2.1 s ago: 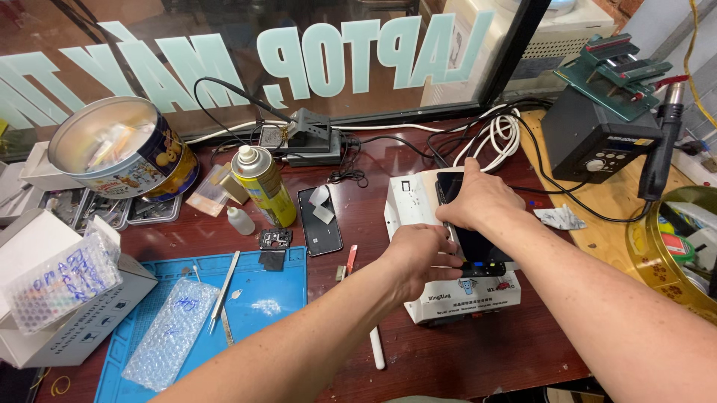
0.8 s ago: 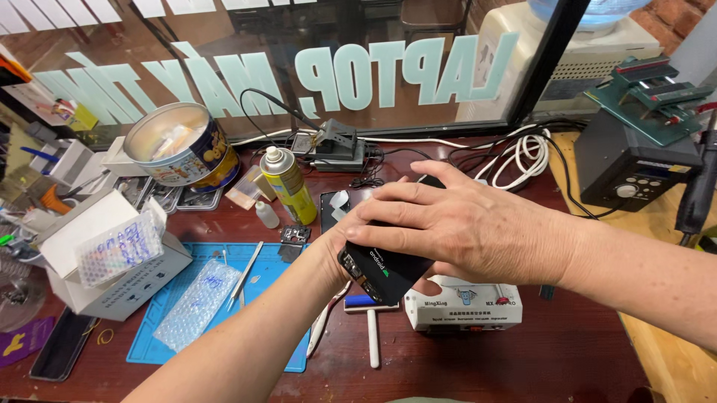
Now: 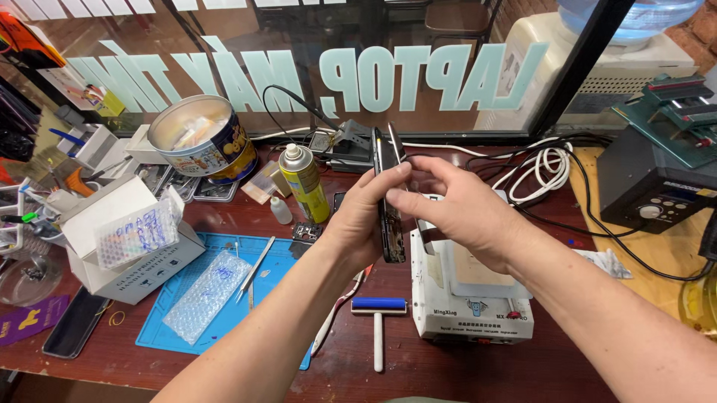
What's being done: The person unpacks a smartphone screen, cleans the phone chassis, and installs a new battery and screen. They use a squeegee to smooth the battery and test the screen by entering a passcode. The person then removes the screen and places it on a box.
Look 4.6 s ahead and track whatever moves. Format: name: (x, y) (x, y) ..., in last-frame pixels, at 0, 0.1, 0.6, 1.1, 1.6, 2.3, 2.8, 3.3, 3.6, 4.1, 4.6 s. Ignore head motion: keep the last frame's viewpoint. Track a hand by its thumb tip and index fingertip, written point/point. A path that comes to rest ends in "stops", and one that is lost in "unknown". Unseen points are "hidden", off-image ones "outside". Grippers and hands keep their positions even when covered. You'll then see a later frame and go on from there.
black smartphone screen panel: (400, 179) (406, 176) (433, 158) (461, 155) (431, 159) (407, 159) (410, 154) (416, 183) (392, 199) (350, 203) (323, 191)
open phone chassis with battery: (387, 196) (389, 193) (393, 195) (405, 185) (402, 186) (374, 165) (370, 166) (380, 199) (364, 233) (315, 232) (296, 209)
left hand: (399, 168)/(406, 171) (404, 166)/(406, 169) (380, 144)/(411, 157) (385, 125)/(424, 146) (411, 148)/(448, 149) (401, 158)/(409, 126) (393, 146)/(414, 129) (390, 159)/(432, 158) (341, 161)/(420, 162) (301, 166)/(373, 163) (289, 164)/(342, 170)
right hand: (394, 194)/(395, 167) (399, 206)/(404, 165) (412, 183)/(443, 132) (451, 172)/(475, 129) (407, 199)/(458, 127) (392, 197)/(426, 125) (391, 185)/(427, 122) (404, 203)/(437, 127) (454, 180)/(442, 171) (407, 186)/(398, 180) (331, 216)/(359, 172)

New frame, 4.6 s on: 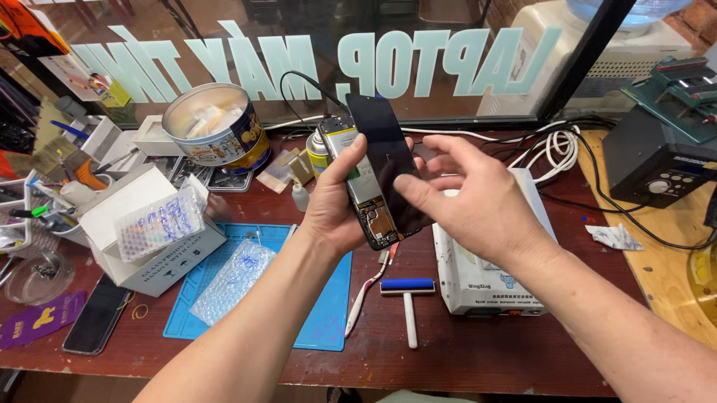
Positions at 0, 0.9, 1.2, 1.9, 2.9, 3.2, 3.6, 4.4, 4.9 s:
black smartphone screen panel: (390, 163) (407, 144) (407, 144) (410, 149) (421, 151) (435, 152) (443, 156) (413, 149) (408, 148)
open phone chassis with battery: (361, 184) (381, 182) (381, 181) (388, 180) (395, 181) (403, 171) (416, 177) (386, 171) (383, 168)
left hand: (357, 136)/(406, 142) (379, 156)/(391, 146) (380, 152)/(394, 144) (369, 145)/(400, 142) (415, 139)/(430, 152) (430, 136)/(421, 145) (441, 140)/(435, 142) (395, 125)/(413, 140) (403, 128)/(404, 134)
right hand: (403, 187)/(424, 143) (405, 194)/(428, 134) (404, 192)/(428, 132) (406, 192)/(430, 134) (426, 185)/(435, 147) (440, 179)/(449, 139) (447, 185)/(455, 145) (413, 179)/(431, 138) (408, 183)/(424, 140)

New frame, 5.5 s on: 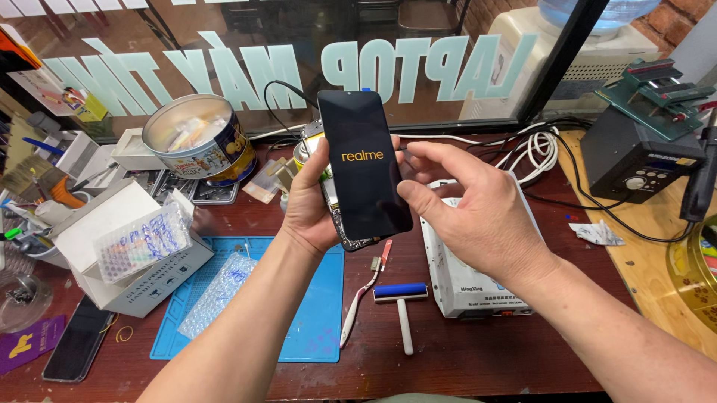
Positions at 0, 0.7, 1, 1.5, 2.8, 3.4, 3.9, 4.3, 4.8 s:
black smartphone screen panel: (364, 163) (413, 175) (428, 171) (458, 171) (531, 175) (523, 160) (497, 161) (446, 147) (419, 163)
open phone chassis with battery: (332, 188) (385, 189) (402, 180) (413, 187) (451, 194) (444, 172) (426, 176) (406, 170) (381, 183)
left hand: (321, 135)/(387, 136) (408, 162)/(411, 160) (427, 155)/(425, 160) (419, 138)/(426, 162) (465, 181)/(488, 177) (471, 148)/(474, 165) (435, 128)/(448, 150) (407, 127)/(451, 126) (363, 129)/(439, 131)
right hand: (402, 192)/(406, 153) (410, 194)/(420, 157) (425, 186)/(432, 151) (459, 181)/(454, 154) (557, 188)/(522, 159) (559, 149)/(485, 149) (521, 155)/(468, 154) (427, 193)/(479, 112) (460, 161)/(461, 130)

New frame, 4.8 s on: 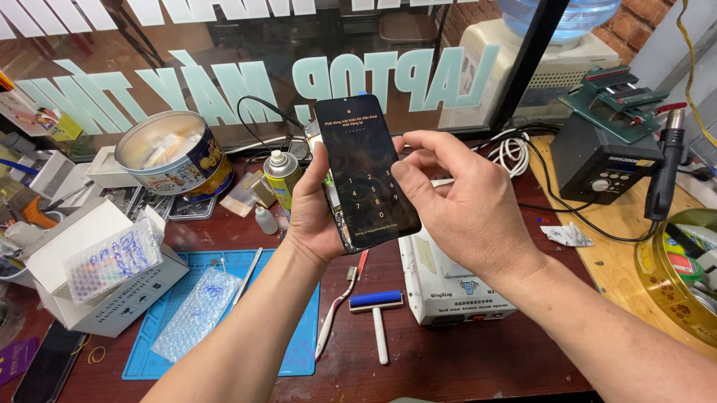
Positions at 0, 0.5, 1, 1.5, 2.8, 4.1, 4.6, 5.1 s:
left hand: (313, 140)/(388, 139) (308, 133)/(388, 133) (313, 137)/(381, 136) (315, 138)/(378, 137) (315, 139)/(383, 142) (321, 143)/(385, 145) (329, 147)/(383, 151) (330, 144)/(383, 149)
right hand: (397, 166)/(401, 138) (397, 206)/(393, 182) (377, 243)/(375, 208) (377, 244)/(378, 205) (374, 244)/(376, 193) (390, 216)/(399, 149) (379, 223)/(393, 147) (385, 219)/(394, 149)

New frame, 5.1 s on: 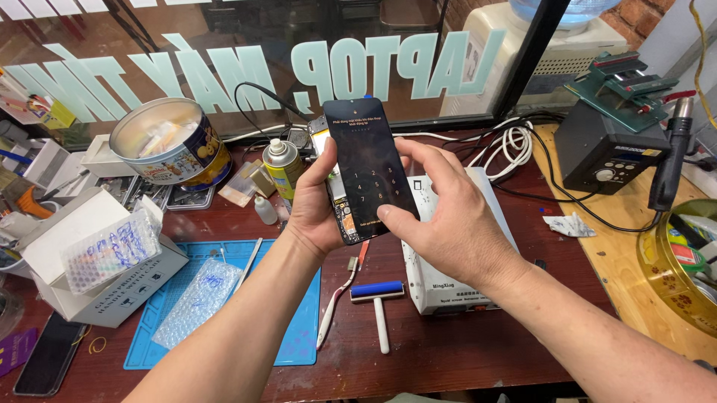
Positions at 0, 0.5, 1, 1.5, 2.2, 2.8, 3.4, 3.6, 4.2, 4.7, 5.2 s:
black smartphone screen panel: (370, 168) (370, 169) (369, 169) (368, 177) (365, 182) (388, 168) (462, 169) (481, 168) (478, 193) (477, 201) (463, 194)
open phone chassis with battery: (338, 182) (339, 184) (337, 185) (333, 189) (330, 192) (356, 184) (421, 200) (446, 206) (448, 224) (451, 232) (451, 232)
left hand: (329, 135)/(384, 140) (330, 138)/(387, 144) (328, 138)/(390, 144) (322, 143)/(393, 143) (322, 153)/(385, 156) (361, 148)/(402, 160) (412, 176)/(425, 177) (423, 192)/(436, 195) (446, 230)/(433, 247) (461, 233)/(462, 166) (445, 224)/(433, 207)
right hand: (387, 214)/(396, 142) (383, 218)/(397, 143) (388, 209)/(399, 144) (418, 164)/(409, 132) (413, 162)/(412, 166) (370, 229)/(405, 147) (475, 199)/(479, 162) (496, 206)/(495, 160) (507, 228)/(483, 167) (502, 227)/(466, 169) (505, 241)/(513, 223)

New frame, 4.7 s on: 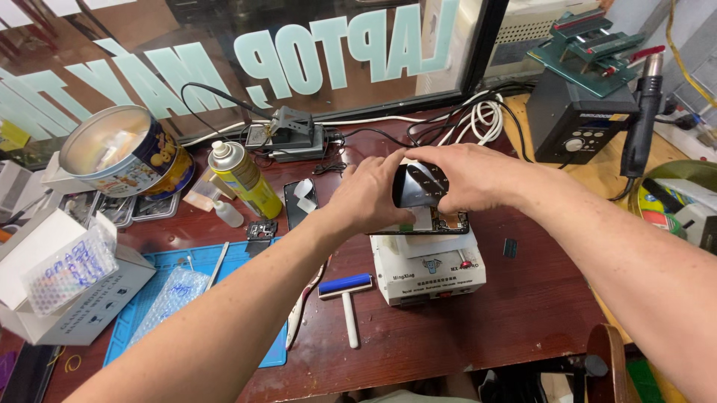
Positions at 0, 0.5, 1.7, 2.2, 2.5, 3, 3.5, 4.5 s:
black smartphone screen panel: (419, 185) (407, 179) stops
left hand: (406, 220)/(402, 149) (389, 212)/(380, 194) (392, 208)/(385, 193) (392, 207)/(386, 195) (394, 208)/(388, 194) (390, 214)/(385, 195) stops
right hand: (444, 211)/(407, 152) (452, 223)/(465, 204) (445, 211)/(439, 214) (444, 207)/(438, 212) (443, 206)/(443, 208) (438, 203)/(429, 196) (428, 206)/(423, 198) (431, 196)/(432, 183)

